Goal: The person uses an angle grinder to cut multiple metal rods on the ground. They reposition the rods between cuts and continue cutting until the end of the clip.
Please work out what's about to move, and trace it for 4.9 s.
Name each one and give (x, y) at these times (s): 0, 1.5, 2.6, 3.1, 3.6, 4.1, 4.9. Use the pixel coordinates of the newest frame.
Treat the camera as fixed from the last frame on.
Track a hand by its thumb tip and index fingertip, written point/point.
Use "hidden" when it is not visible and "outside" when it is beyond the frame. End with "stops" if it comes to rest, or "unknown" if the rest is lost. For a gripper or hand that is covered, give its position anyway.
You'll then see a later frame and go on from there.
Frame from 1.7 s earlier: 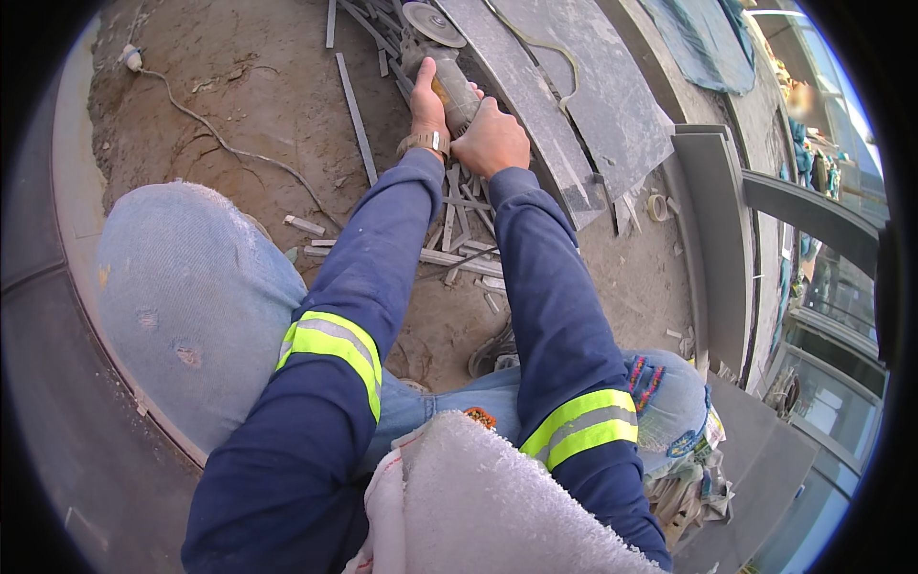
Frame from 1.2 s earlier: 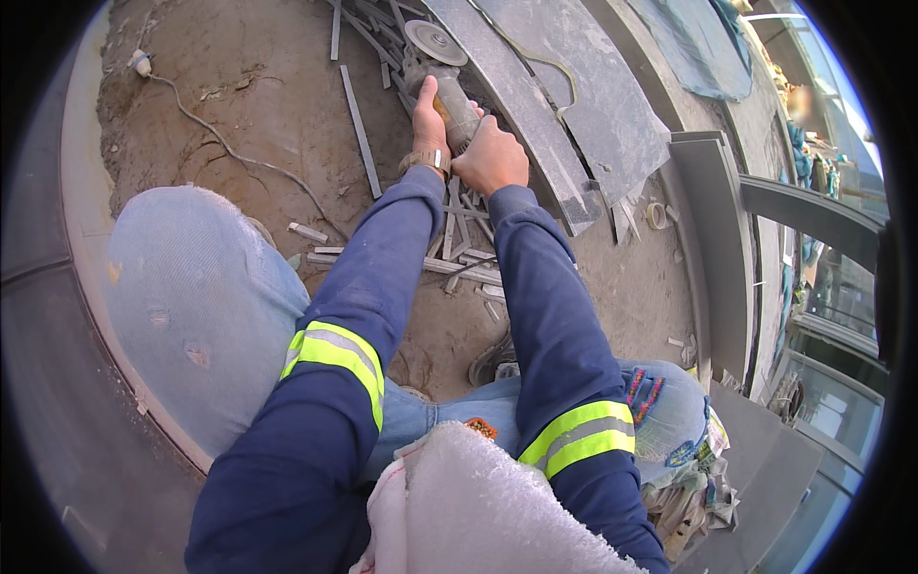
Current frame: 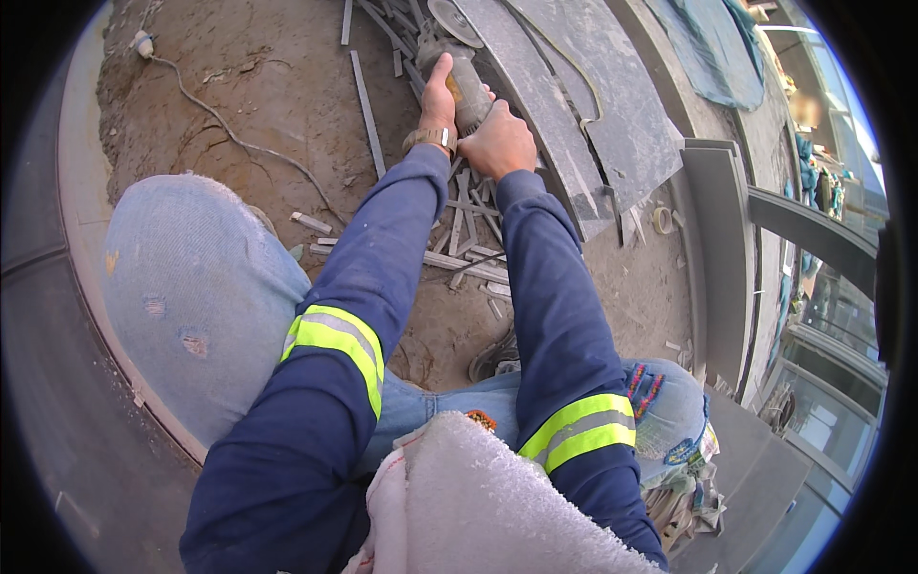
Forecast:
dusty gray angle grinder: (458, 67) (458, 80) (460, 79) (459, 71) (460, 69) (463, 75) (466, 86)
left hand: (441, 53)/(471, 71) (445, 64)/(473, 83) (445, 65)/(475, 84) (444, 60)/(472, 77) (444, 53)/(471, 69) (446, 62)/(475, 80) (450, 73)/(480, 92)

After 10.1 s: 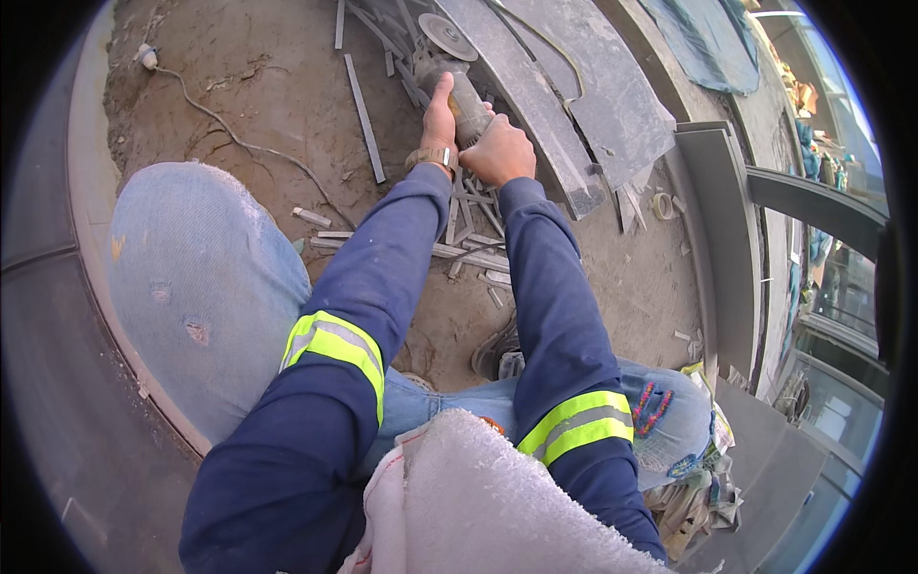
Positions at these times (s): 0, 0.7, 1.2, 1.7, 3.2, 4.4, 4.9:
right hand: (464, 150)/(497, 128) (464, 141)/(495, 123) (463, 133)/(494, 116) (462, 135)/(491, 117) (473, 158)/(503, 135) stops

